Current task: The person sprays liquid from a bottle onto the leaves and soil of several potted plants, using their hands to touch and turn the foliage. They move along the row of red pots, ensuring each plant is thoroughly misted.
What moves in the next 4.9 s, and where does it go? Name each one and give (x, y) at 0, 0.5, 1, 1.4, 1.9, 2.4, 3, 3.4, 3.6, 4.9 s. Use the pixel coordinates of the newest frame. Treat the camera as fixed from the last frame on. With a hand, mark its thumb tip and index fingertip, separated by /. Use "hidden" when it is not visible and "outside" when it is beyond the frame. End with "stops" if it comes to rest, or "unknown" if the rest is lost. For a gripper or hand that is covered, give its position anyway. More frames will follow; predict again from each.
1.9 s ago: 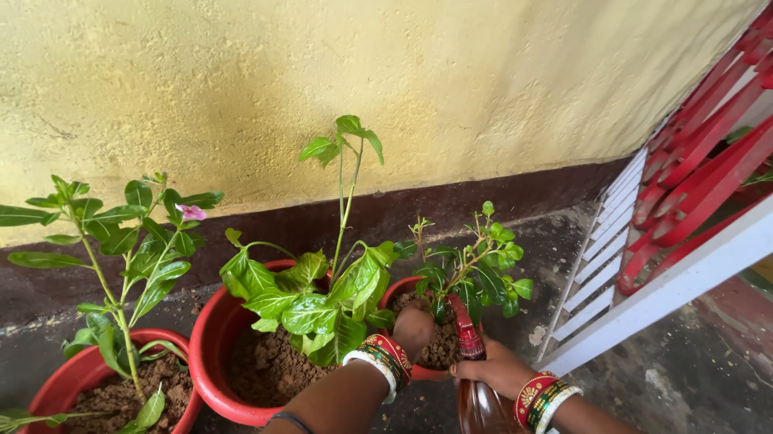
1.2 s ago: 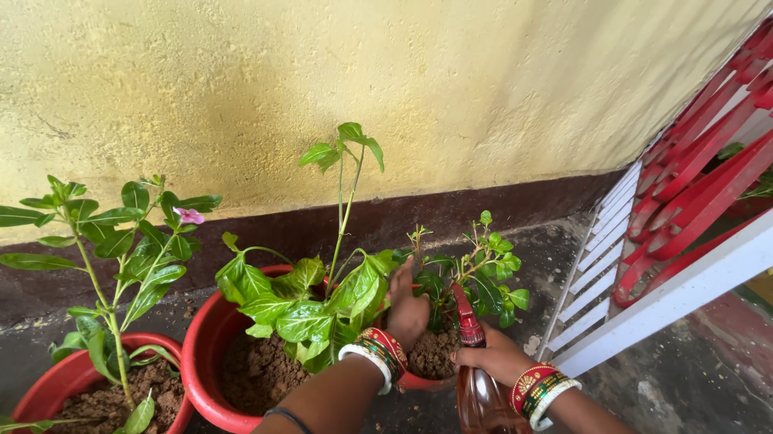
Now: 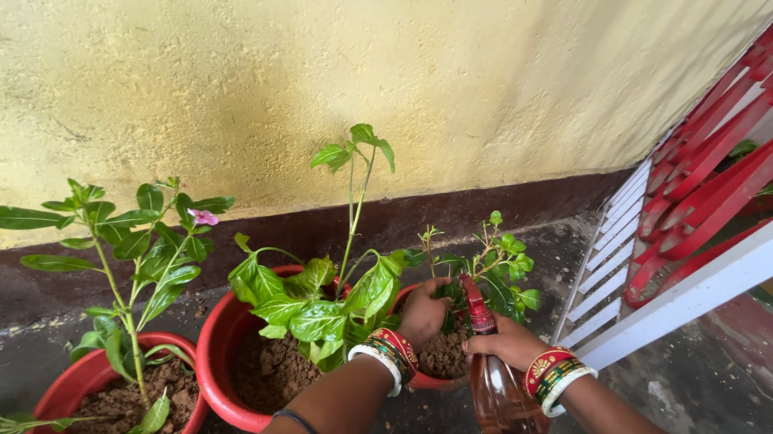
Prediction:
translucent red spray bottle: (493, 371) (495, 374) (498, 376) (498, 380) (498, 380) (501, 380) (498, 374) (485, 367) (485, 369) outside
left hand: (451, 301)/(450, 280) (444, 300)/(440, 269) (430, 317)/(436, 310) (420, 335)/(426, 332) (433, 323)/(435, 314) (436, 325)/(437, 315) (436, 330)/(435, 317) (435, 352)/(439, 351) (411, 353)/(418, 346) (332, 384)/(314, 376)
right hand: (467, 345)/(467, 332) (468, 348)/(471, 336) (472, 353)/(474, 341) (469, 358)/(470, 341) (469, 359)/(469, 343) (469, 359)/(469, 342) (470, 350)/(469, 336) (457, 347)/(455, 327) (459, 345)/(461, 319) outside/(379, 369)

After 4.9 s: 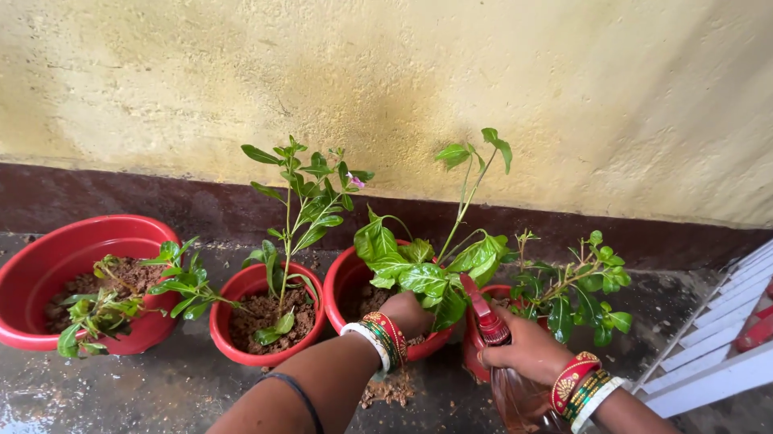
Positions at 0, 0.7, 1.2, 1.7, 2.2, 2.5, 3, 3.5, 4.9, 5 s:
translucent red spray bottle: (510, 379) (501, 374) (498, 378) (498, 382) (497, 381) (498, 378) (487, 376) (487, 367) (485, 354) (484, 351)
left hand: (437, 319)/(421, 314) (424, 307)/(417, 306) (427, 309)/(420, 311) (419, 296)/(415, 303) (418, 294)/(414, 300) (419, 293)/(416, 299) (421, 293)/(416, 299) (424, 290)/(419, 300) (416, 263)/(396, 255) (415, 251)/(392, 213)
right hand: (484, 356)/(480, 314) (464, 353)/(467, 332) (462, 357)/(462, 324) (462, 362)/(462, 328) (462, 358)/(462, 322) (464, 358)/(465, 326) (453, 351)/(454, 334) (453, 337)/(457, 326) (453, 324)/(455, 318) (453, 323)/(454, 319)

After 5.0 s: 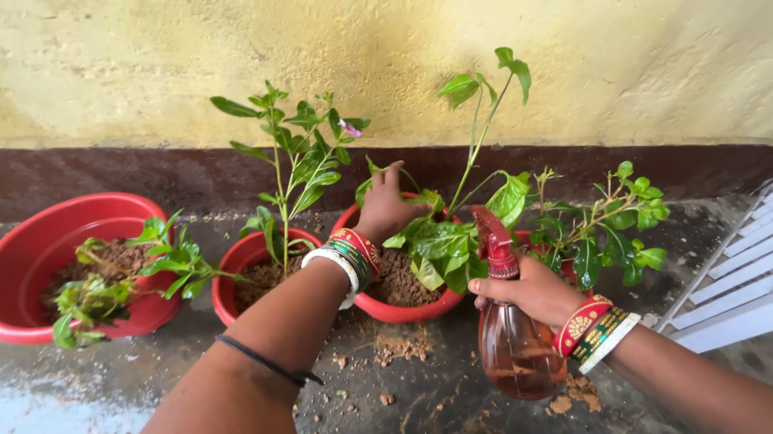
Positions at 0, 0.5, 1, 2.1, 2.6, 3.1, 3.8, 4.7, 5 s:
translucent red spray bottle: (511, 313) (502, 320) (489, 324) (506, 334) (510, 334) (512, 336) (512, 332) (518, 339) (518, 338)
left hand: (427, 209)/(399, 169) (419, 231)/(417, 224) (428, 239)/(436, 230) (436, 220)/(439, 225) (438, 224)/(438, 222) (447, 228)/(440, 223) (458, 225)/(451, 219) (445, 214)/(437, 214) (446, 216)/(438, 215)
right hand: (475, 286)/(475, 281) (465, 292)/(466, 289) (451, 297)/(451, 296) (466, 309)/(464, 303) (474, 305)/(474, 302) (476, 310)/(477, 308) (477, 306)/(479, 306) (483, 310)/(484, 306) (483, 311)/(485, 309)

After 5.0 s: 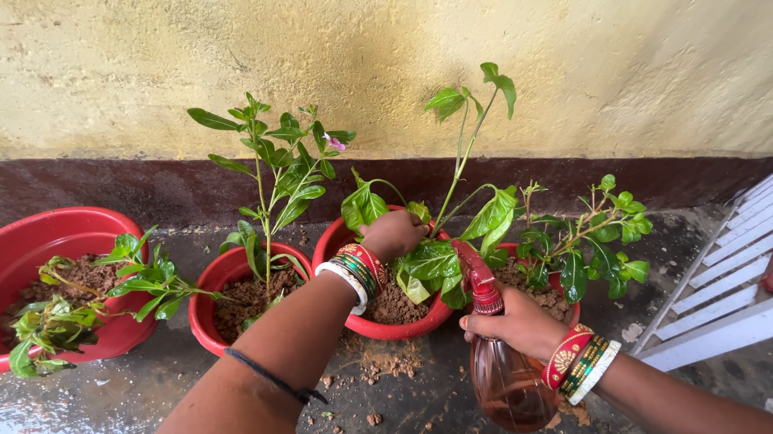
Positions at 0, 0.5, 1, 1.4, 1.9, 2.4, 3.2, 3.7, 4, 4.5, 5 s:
left hand: (427, 228)/(420, 228) (439, 266)/(434, 234) (436, 258)/(433, 232) (434, 257)/(432, 234) (438, 249)/(434, 234) (438, 238)/(432, 233) (438, 239)/(432, 237) (434, 243)/(433, 235) (437, 239)/(436, 236) (431, 259)/(446, 239) (434, 255)/(446, 241)
right hand: (465, 324)/(468, 321) (465, 327)/(468, 315) (464, 324)/(468, 316) (462, 327)/(467, 315) (460, 324)/(463, 309) (460, 322)/(462, 308) (458, 324)/(459, 303) (458, 321)/(459, 308) (457, 326)/(456, 302) (457, 324)/(459, 307) (458, 321)/(460, 308)

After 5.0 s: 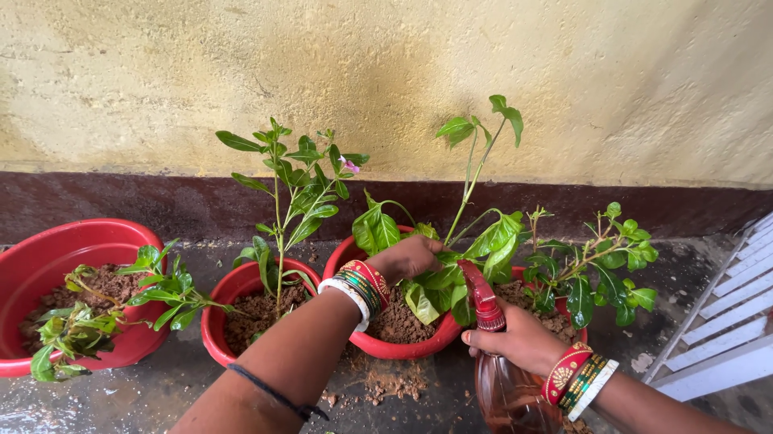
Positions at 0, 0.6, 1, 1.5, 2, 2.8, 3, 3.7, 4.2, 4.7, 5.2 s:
translucent red spray bottle: (502, 365) (505, 366) (506, 369) (512, 358) (513, 354) (512, 355) (515, 359) stops
left hand: (443, 272)/(455, 259) (447, 271)/(457, 260) (446, 274)/(457, 259) (456, 247)/(443, 235) (473, 267)/(468, 229) (472, 274)/(454, 262) (459, 281)/(448, 262) (450, 269)/(449, 261) (453, 264)/(444, 267) (455, 263)/(447, 266) (460, 258)/(449, 262)
right hand: (466, 338)/(468, 325) (468, 338)/(469, 325) (469, 342)/(470, 321) (480, 329)/(482, 319) (481, 325)/(484, 320) (482, 328)/(486, 321) (482, 331)/(484, 319) (480, 341)/(479, 326) (479, 341)/(478, 322) (478, 338)/(481, 327) (481, 337)/(485, 336)

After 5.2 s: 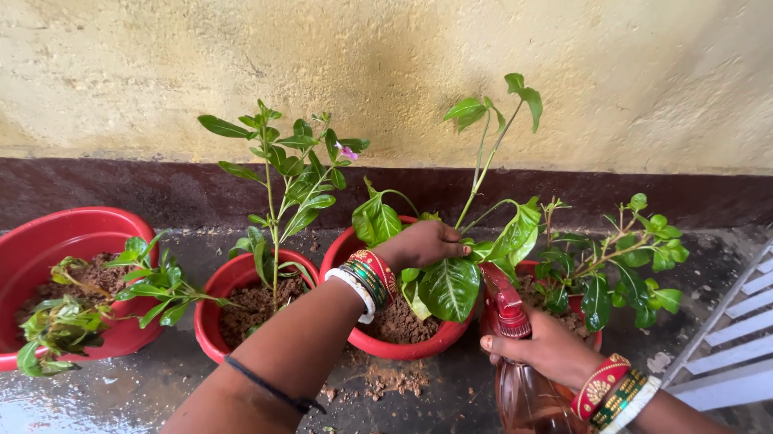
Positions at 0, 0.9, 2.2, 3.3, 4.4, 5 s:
translucent red spray bottle: (523, 371) (537, 337) (490, 315) (517, 365) (519, 372) (521, 372)
left hand: (468, 252)/(455, 255) (474, 277)/(469, 259) (455, 293)/(482, 298) (457, 281)/(445, 278) (440, 264)/(447, 261) (450, 276)/(443, 261)
right hand: (487, 341)/(491, 338) (498, 308)/(503, 299) (470, 302)/(478, 258) (489, 344)/(479, 306) (486, 352)/(474, 314) (487, 352)/(477, 325)

